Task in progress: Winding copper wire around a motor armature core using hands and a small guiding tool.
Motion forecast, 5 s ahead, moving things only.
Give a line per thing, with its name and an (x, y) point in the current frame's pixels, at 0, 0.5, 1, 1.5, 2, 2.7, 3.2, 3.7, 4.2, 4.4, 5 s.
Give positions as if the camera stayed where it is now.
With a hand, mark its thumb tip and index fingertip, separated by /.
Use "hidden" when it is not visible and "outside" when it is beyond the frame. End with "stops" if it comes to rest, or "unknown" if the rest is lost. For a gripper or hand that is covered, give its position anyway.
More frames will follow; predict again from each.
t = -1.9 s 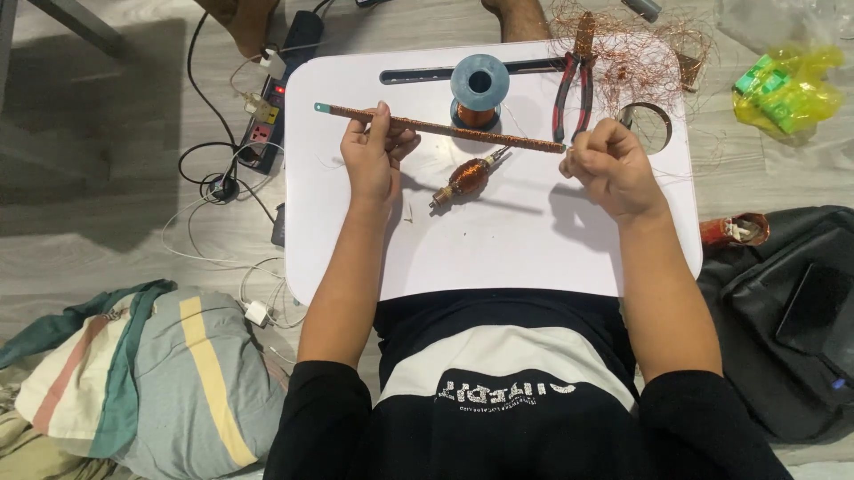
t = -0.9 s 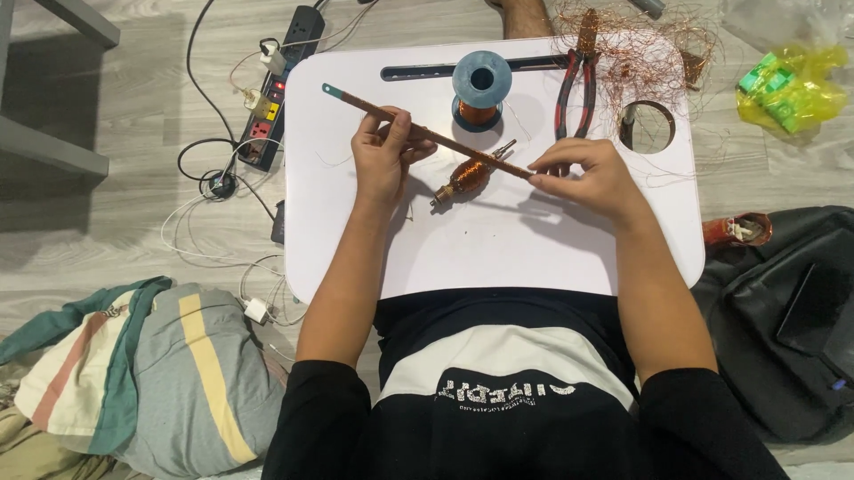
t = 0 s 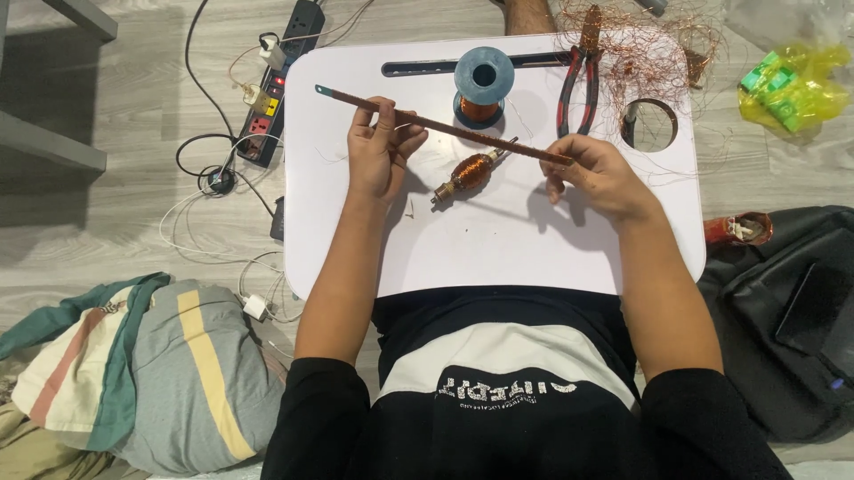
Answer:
hacksaw blade wrapped in copper wire: (444, 127) (461, 129) (464, 124) (445, 129) (420, 135) (395, 147) (389, 142) (388, 142) (384, 141) (378, 139) (368, 137)
left hand: (382, 104)/(385, 105) (398, 112)/(398, 119) (420, 124)/(407, 126) (386, 111)/(388, 113) (349, 105)/(373, 112) (318, 113)/(346, 129) (309, 112)/(338, 128) (311, 113)/(335, 127) (311, 111)/(336, 125) (299, 111)/(323, 124) (286, 115)/(311, 126)
right hand: (555, 166)/(546, 164) (545, 151)/(544, 148) (563, 129)/(557, 135) (548, 142)/(550, 155) (533, 159)/(528, 165) (533, 201)/(528, 199) (599, 212)/(593, 213) (624, 208)/(621, 198) (697, 204)/(689, 203) (761, 212)/(747, 212) (792, 219)/(780, 214)

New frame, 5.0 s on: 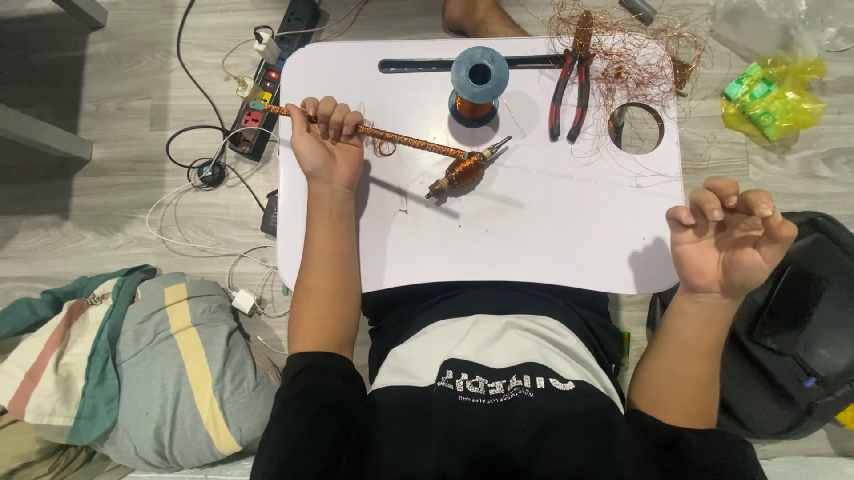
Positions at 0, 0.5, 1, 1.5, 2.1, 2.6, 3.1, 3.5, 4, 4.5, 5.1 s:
hacksaw blade wrapped in copper wire: (366, 131) (368, 131) (378, 136) (385, 143) (379, 140) (364, 135) (375, 127) (382, 131) (397, 134) (414, 132) (411, 141)
left hand: (283, 105)/(308, 117) (291, 105)/(318, 119) (306, 104)/(336, 118) (317, 103)/(346, 121) (306, 109)/(335, 125) (290, 110)/(318, 124) (313, 98)/(327, 111) (338, 106)/(336, 103) (351, 108)/(345, 101) (372, 118)/(376, 102) (374, 126)/(378, 108)
right hand: (779, 224)/(768, 218) (731, 206)/(726, 205) (571, 235)/(581, 211) (514, 184)/(511, 191) (510, 194)/(501, 203) (516, 190)/(511, 191) (506, 194)/(497, 184) (503, 198)/(498, 192) (505, 189)/(509, 176) (536, 172)/(529, 164) (511, 180)/(509, 195)

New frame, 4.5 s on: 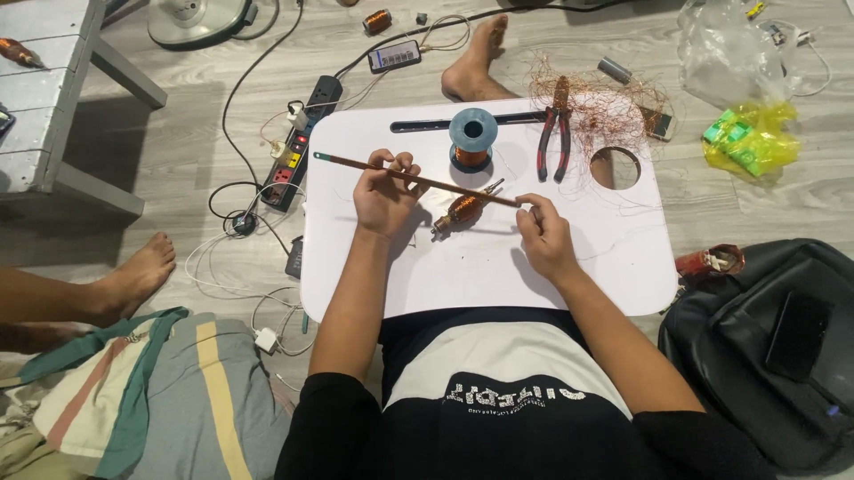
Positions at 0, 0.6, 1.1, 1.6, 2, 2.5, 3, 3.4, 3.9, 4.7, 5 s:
hacksaw blade wrapped in copper wire: (418, 180) (416, 188) (420, 186) (420, 181) (405, 215) (415, 239) (419, 238) (408, 231) (413, 240) stops
left hand: (384, 171)/(387, 158) (386, 177)/(388, 163) (390, 173)/(394, 156) (307, 143)/(325, 130) (457, 217)/(453, 195) (470, 228)/(471, 215) (471, 227)/(470, 214) (465, 221)/(462, 209) (460, 226)/(463, 218) stops
right hand: (523, 210)/(517, 204) (502, 217)/(502, 231) (505, 213)/(505, 231) (519, 198)/(509, 220) (500, 195)/(495, 218) (504, 205)/(501, 226) (507, 207)/(502, 221) (500, 213)/(494, 219) (505, 219)/(504, 224) (543, 208)/(538, 208) (554, 225)/(549, 225)

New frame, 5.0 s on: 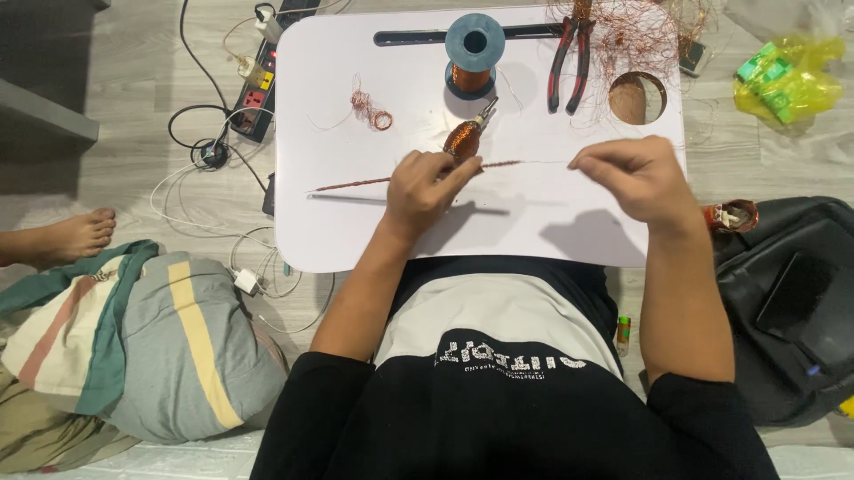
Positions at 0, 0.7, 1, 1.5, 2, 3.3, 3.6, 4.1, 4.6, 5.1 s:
hacksaw blade wrapped in copper wire: (415, 177) (398, 125) (404, 137) (405, 139) stops
left hand: (469, 167)/(481, 154) (460, 116)/(475, 105) (473, 129)/(487, 119) (475, 132)/(487, 121) (474, 136)/(480, 130) (477, 142)/(481, 126) (476, 143)/(484, 126) (475, 143)/(484, 128) (476, 137)/(475, 125) (471, 140)/(475, 129)
right hand: (581, 163)/(574, 163) (557, 168)/(550, 168) (525, 155)/(526, 113) (527, 152)/(518, 161) (550, 153)/(536, 152) (552, 181)/(548, 175) (522, 164)/(515, 166) (532, 159)/(519, 162) (548, 159)/(529, 152) (560, 175)/(536, 169)

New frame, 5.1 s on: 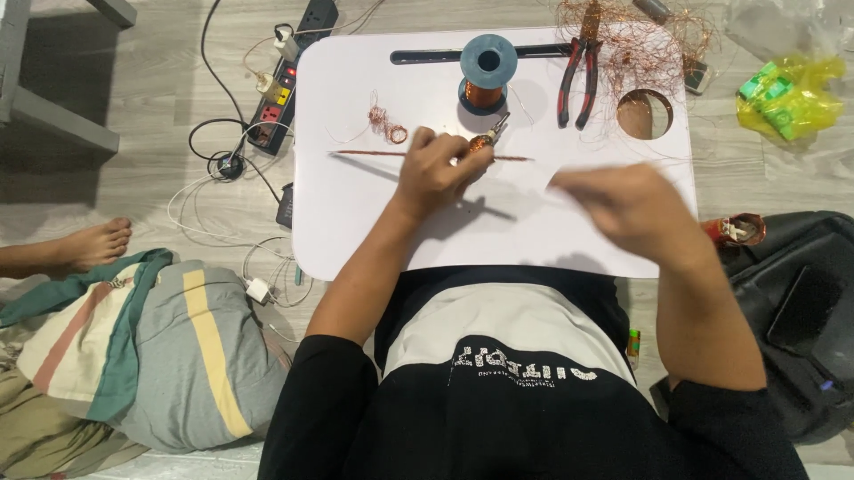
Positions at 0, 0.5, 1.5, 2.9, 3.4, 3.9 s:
hacksaw blade wrapped in copper wire: (432, 156) (428, 162) (442, 162) (460, 189) (433, 173) (442, 187)
left hand: (490, 158)/(493, 148) (489, 156)/(487, 156) (497, 157)/(488, 154) (539, 181)/(540, 180) (506, 181)/(523, 180) (510, 205)/(511, 201)
right hand: (576, 191)/(552, 186) (578, 225)/(556, 213) (714, 157)/(706, 149) (599, 206)/(582, 208) (589, 224)/(567, 210) (648, 188)/(627, 170)

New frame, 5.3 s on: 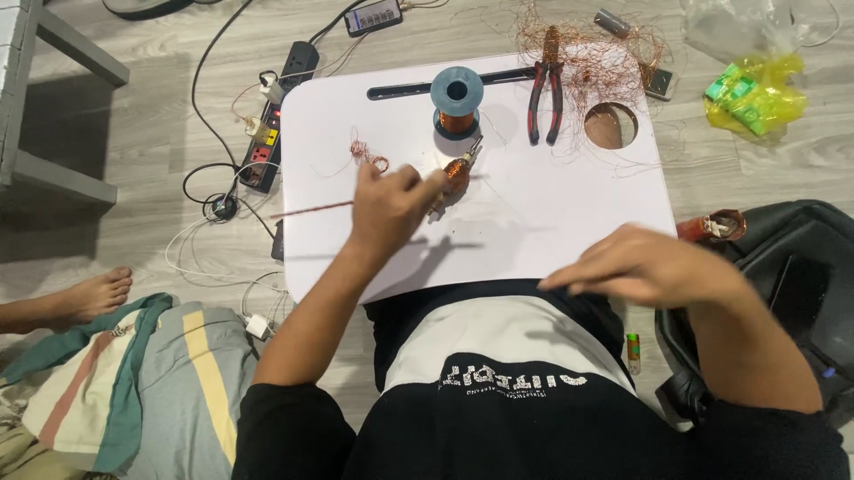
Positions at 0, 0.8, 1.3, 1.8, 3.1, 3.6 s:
hacksaw blade wrapped in copper wire: (372, 200) (383, 204) (364, 213) (391, 183) stops
left hand: (446, 179)/(436, 176) (442, 189)/(441, 176) (443, 220)/(442, 216) (465, 185)/(466, 177) (462, 178)/(461, 172) (454, 170)/(458, 162)
right hand: (583, 294)/(548, 286) (612, 244)/(587, 238) (647, 173)/(633, 179) (533, 193)/(522, 160) (507, 186)/(498, 186) (498, 198)/(488, 197)

